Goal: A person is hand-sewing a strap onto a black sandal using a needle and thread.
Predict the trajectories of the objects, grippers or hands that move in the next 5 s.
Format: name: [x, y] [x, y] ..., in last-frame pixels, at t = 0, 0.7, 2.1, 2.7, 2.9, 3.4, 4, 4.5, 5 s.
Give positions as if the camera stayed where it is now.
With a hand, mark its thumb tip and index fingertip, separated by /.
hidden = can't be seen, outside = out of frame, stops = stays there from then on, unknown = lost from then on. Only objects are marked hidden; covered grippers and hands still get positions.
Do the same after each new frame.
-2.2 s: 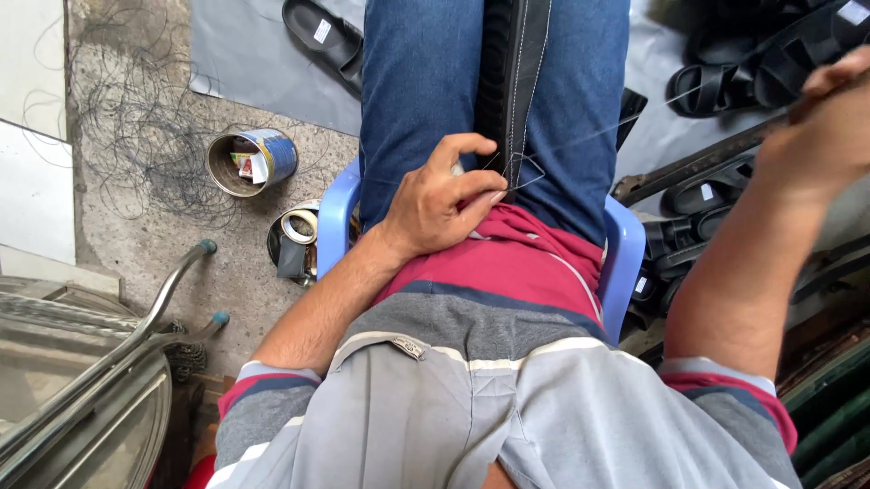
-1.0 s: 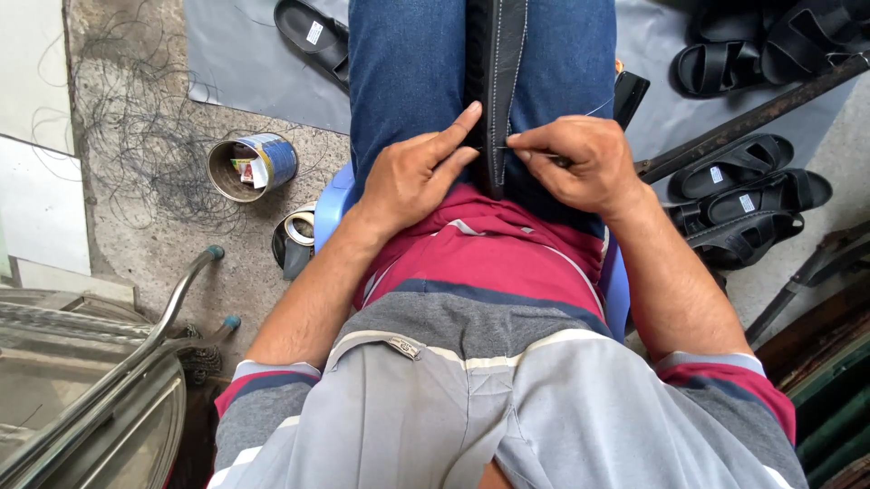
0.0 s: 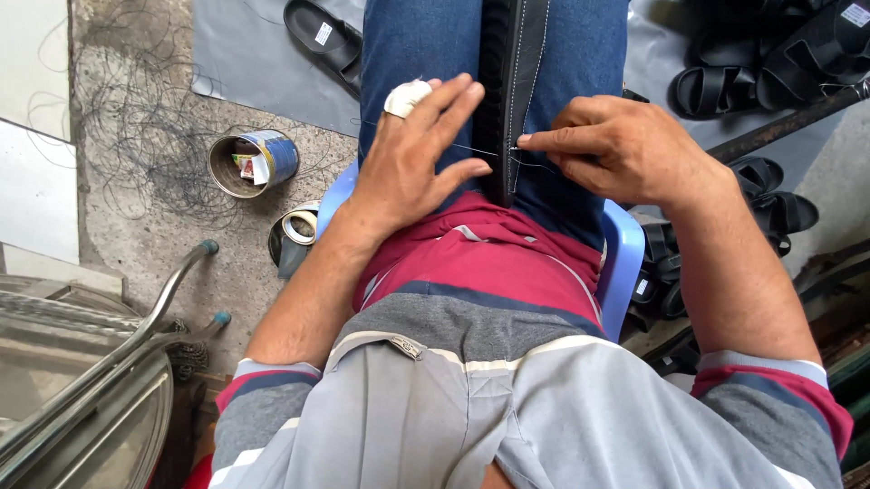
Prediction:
black sandal with white stitching: [513, 92] [511, 92] [510, 90] [511, 85] [511, 87] [514, 93] [511, 89] [509, 89] [505, 74]
sewing awl needle: [522, 145] [518, 148] [511, 151] [516, 152] hidden hidden hidden hidden [500, 152]
thin white thread: [476, 151] [383, 141] stops
left hand: [488, 167]/[476, 92] [501, 183]/[493, 98] [514, 182]/[505, 101] [510, 188]/[499, 103] [522, 194]/[500, 100] [518, 183]/[507, 104] [515, 184]/[503, 105] [512, 181]/[501, 100] [505, 182]/[491, 99]
right hand: [560, 156]/[521, 142] [560, 158]/[517, 143] [534, 147]/[514, 143] [532, 158]/[517, 145] [533, 162]/[514, 147] [545, 167]/[515, 147] [554, 164]/[514, 146] [534, 149]/[514, 142] [523, 152]/[511, 137]

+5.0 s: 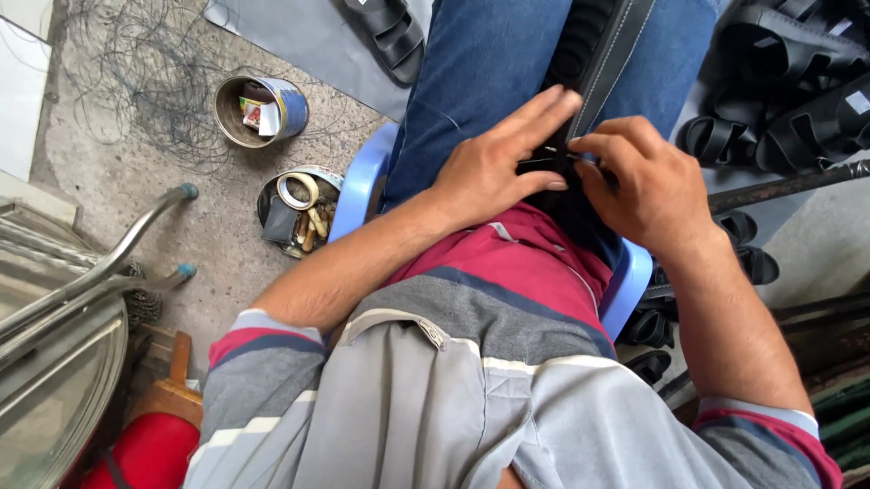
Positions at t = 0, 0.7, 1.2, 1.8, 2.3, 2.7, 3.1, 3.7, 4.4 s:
black sandal with white stitching: [597, 75] [596, 92] [593, 88] [603, 83] [607, 90] [594, 93] stops
sewing awl needle: [563, 152] [569, 150] [605, 154] [651, 158] [638, 173] [598, 167] [604, 161] [613, 152] [620, 162]
thin white thread: [536, 160] [551, 158] [583, 164] [622, 172] [596, 167] [575, 176] [607, 155] [567, 145] [549, 149]
left hand: [557, 183]/[572, 97] [541, 153]/[548, 140] [525, 156]/[592, 111] [597, 183]/[609, 135] [584, 167]/[593, 158] [558, 190]/[567, 182] [546, 177]/[565, 155] [529, 179]/[549, 192] [532, 163]/[568, 120]
right hand: [586, 157]/[579, 139] [585, 173]/[580, 137] [607, 177]/[581, 139] [671, 175]/[663, 126] [610, 174]/[610, 178] [584, 185]/[587, 177] outside/[853, 152] [587, 139]/[593, 129] [596, 158]/[597, 146]

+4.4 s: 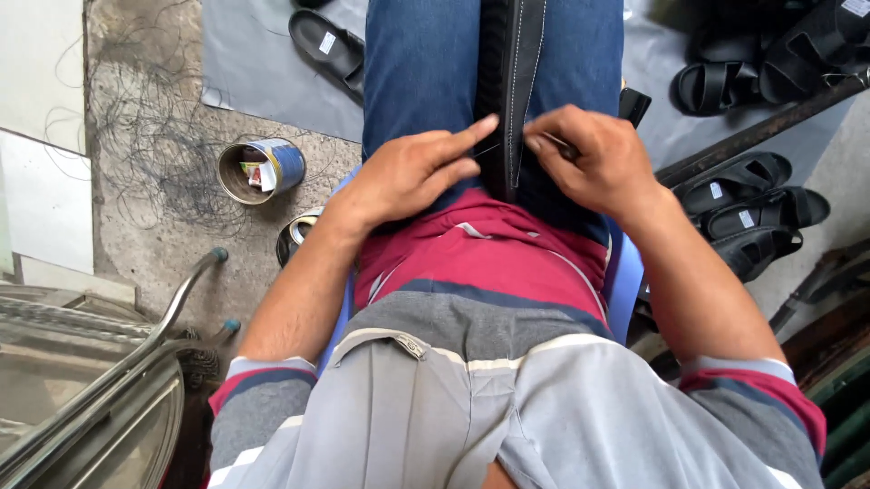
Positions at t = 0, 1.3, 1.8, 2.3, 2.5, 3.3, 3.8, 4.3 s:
black sandal with white stitching: [508, 90] [512, 89] [518, 89] [518, 79] [511, 67] [511, 68] [507, 82] [511, 67]
sewing awl needle: [557, 144] [520, 137] [518, 141] [504, 142] [499, 135] [491, 135] [540, 135] [589, 135]
thin white thread: [485, 148] [481, 148] [481, 148] [481, 148] [481, 148] [487, 143] [545, 127] [543, 131]
left hand: [471, 165]/[492, 118] [507, 168]/[504, 87] [512, 170]/[510, 89] [517, 170]/[511, 86] [504, 170]/[496, 91] [478, 154]/[485, 99] [482, 153]/[508, 104] [536, 167]/[524, 98]
right hand: [533, 146]/[531, 134] [555, 140]/[523, 127] [548, 143]/[522, 131] [533, 130]/[519, 132] [525, 141]/[512, 133] [531, 147]/[503, 131] [631, 159]/[562, 112] [575, 179]/[568, 89]

